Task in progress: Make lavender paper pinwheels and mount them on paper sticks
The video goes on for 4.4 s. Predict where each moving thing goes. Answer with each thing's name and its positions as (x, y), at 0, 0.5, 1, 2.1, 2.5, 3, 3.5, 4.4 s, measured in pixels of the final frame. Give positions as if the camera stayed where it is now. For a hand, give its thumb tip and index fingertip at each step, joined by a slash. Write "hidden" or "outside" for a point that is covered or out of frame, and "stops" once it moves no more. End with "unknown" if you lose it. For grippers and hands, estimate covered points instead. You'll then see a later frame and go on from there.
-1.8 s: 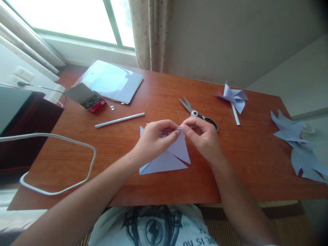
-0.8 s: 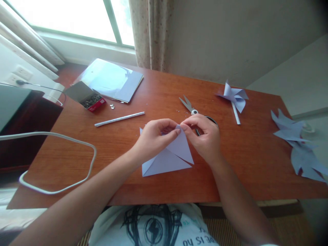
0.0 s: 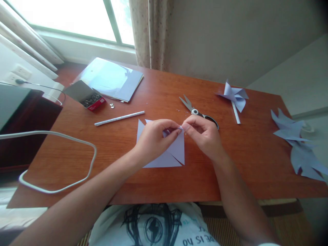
left hand: (180, 131)/(181, 133) (181, 132)/(181, 134) (182, 133)/(182, 134) (182, 130)/(182, 133) (181, 130)/(182, 135) (180, 129)/(181, 133) (178, 128)/(179, 129) (174, 125)/(175, 126)

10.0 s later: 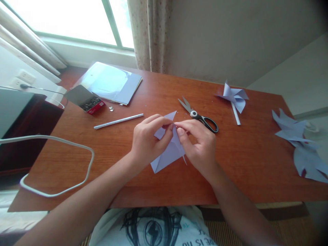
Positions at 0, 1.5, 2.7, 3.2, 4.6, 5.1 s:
lavender paper square with diagonal cuts: (170, 145) (170, 145) (168, 136) stops
black and white scissors: (194, 114) (194, 114) (187, 124) (187, 124) (188, 126) (194, 118)
right hand: (181, 130)/(174, 127) (201, 128)/(203, 116) (188, 139)/(190, 114) (190, 137)/(193, 111) (191, 137)/(193, 113) (191, 137)/(196, 110)

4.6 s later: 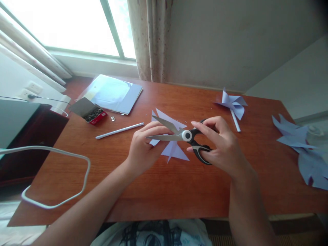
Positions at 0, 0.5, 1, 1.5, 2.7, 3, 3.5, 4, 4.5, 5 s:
lavender paper square with diagonal cuts: (171, 144) (170, 145) (166, 145) (166, 146) (165, 153) (166, 156) (161, 160) (163, 160) stops
black and white scissors: (187, 136) (193, 129) (193, 122) (191, 119) (180, 122) stops
left hand: (170, 136)/(174, 136) (173, 135)/(176, 136) (168, 132)/(169, 132) (168, 131)/(169, 132) (171, 134)/(171, 136) (172, 137)/(175, 133) (173, 136)/(174, 135) (178, 139)/(177, 142) stops
right hand: (191, 146)/(192, 123) (190, 147)/(195, 121) (202, 135)/(187, 135) (202, 122)/(183, 132) (174, 143)/(173, 137) (179, 139)/(175, 138) (175, 141)/(172, 142) (178, 138)/(179, 141) (180, 135)/(181, 140) (183, 135)/(182, 140)

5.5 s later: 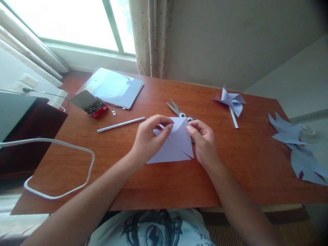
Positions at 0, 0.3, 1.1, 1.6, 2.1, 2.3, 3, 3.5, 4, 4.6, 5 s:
lavender paper square with diagonal cuts: (170, 142) (173, 138) (176, 133) (175, 132) (167, 151) (169, 156) (175, 142) (180, 140) (174, 146) (172, 148) (169, 149)
left hand: (173, 126)/(172, 126) (164, 119)/(163, 110) (168, 119)/(160, 123) (166, 117)/(160, 120) (174, 135)/(170, 137) (175, 138)/(173, 140) (163, 123)/(165, 120) (174, 137)/(180, 138) (175, 134)/(179, 134) (175, 133)/(178, 131) (175, 131)/(176, 126)
right hand: (186, 127)/(186, 130) (192, 124)/(192, 125) (199, 120)/(198, 123) (197, 122)/(196, 125) (198, 121)/(196, 124) (179, 133)/(178, 132) (189, 124)/(190, 124) (192, 124)/(188, 125) (183, 127)/(185, 129) (182, 128)/(185, 129) (180, 130)/(183, 131)

